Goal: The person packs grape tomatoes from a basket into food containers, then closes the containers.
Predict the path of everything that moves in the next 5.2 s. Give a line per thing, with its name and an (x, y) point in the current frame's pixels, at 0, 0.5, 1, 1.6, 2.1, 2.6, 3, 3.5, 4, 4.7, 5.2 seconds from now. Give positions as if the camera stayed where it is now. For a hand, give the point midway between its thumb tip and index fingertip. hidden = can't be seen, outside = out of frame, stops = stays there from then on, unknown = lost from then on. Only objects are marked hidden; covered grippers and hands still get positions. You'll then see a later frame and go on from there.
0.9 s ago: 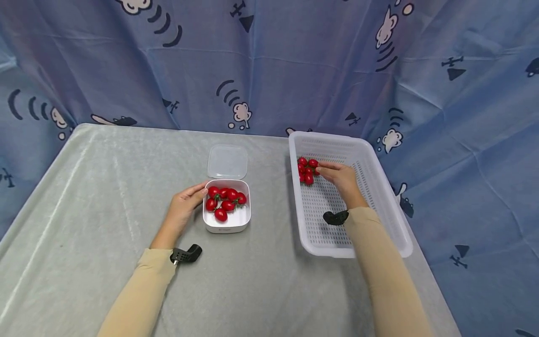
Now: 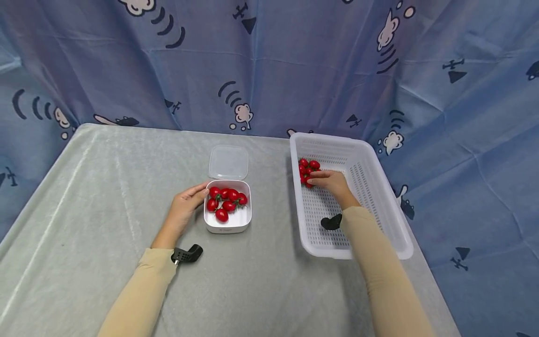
red grape tomato: (310, 182) (312, 176) (321, 158) (305, 159) (289, 162) (263, 168) (242, 173) (226, 195) (222, 202) stops
right hand: (319, 177) (321, 172) (329, 156) (315, 158) (298, 160) (274, 164) (253, 171) (233, 193) (229, 200) (290, 149) (329, 144)

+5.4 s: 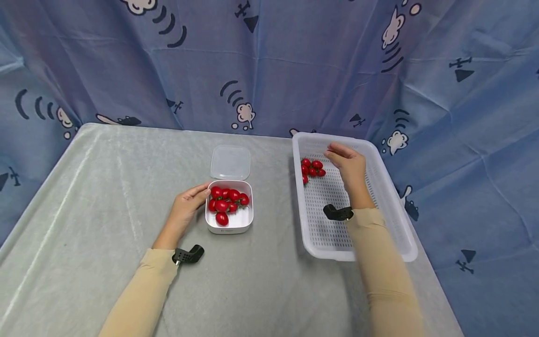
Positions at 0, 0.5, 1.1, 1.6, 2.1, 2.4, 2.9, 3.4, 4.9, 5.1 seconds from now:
red grape tomato: (322, 172) (322, 172) (322, 172) (320, 173) (320, 173) (320, 173) (324, 166) (317, 154) (254, 168) (250, 169)
right hand: (336, 148) (338, 157) (333, 166) (329, 169) (329, 171) (328, 173) (332, 163) (325, 151) (264, 165) (260, 167)

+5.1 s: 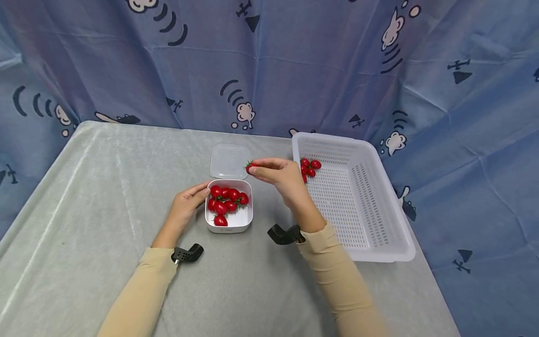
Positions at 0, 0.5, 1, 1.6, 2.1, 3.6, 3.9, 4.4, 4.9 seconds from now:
red grape tomato: (251, 168) (239, 175) (230, 192) (226, 198) stops
right hand: (260, 166) (247, 174) (237, 191) (234, 198) (255, 169) (333, 158) (324, 165) (315, 174) (312, 178)

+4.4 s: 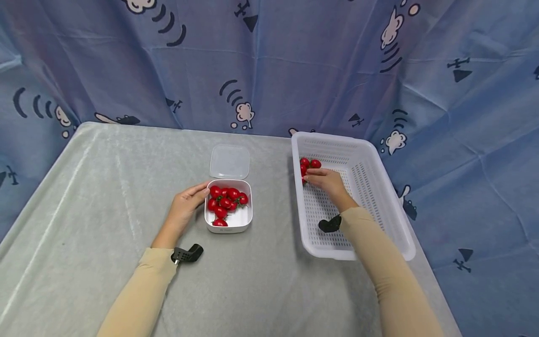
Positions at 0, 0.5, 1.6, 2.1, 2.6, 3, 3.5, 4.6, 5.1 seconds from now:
red grape tomato: (304, 180) (304, 180) (301, 160) (277, 168) (248, 181) (232, 192) (227, 202) (232, 216) (238, 217)
right hand: (314, 173) (312, 178) (313, 157) (288, 166) (260, 178) (243, 189) (237, 200) (232, 212) (243, 192)

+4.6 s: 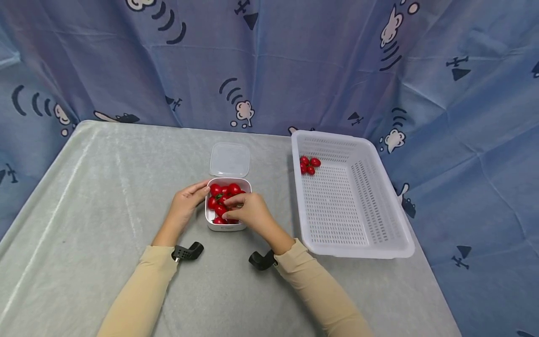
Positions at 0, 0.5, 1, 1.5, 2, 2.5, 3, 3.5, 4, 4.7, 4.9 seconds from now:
red grape tomato: (315, 162) (315, 162) (315, 162) (315, 162) (315, 162) (315, 162) (315, 162) (316, 163) (318, 145) (300, 140) (294, 142)
right hand: (233, 210) (244, 190) (292, 155) (321, 144) (330, 145) (330, 153) (326, 157) (323, 158) (326, 139) (308, 135) (301, 137)

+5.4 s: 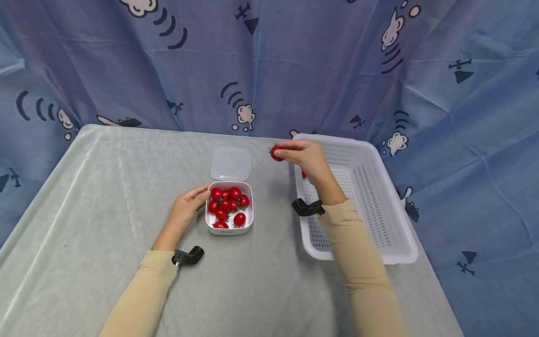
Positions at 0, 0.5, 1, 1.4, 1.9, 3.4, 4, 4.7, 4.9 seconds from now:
red grape tomato: (278, 154) (258, 166) (239, 183) (234, 194) (229, 202) (235, 224) stops
right hand: (285, 149) (265, 162) (245, 182) (239, 193) (234, 202) (263, 160) (318, 144) (326, 165) (323, 168)

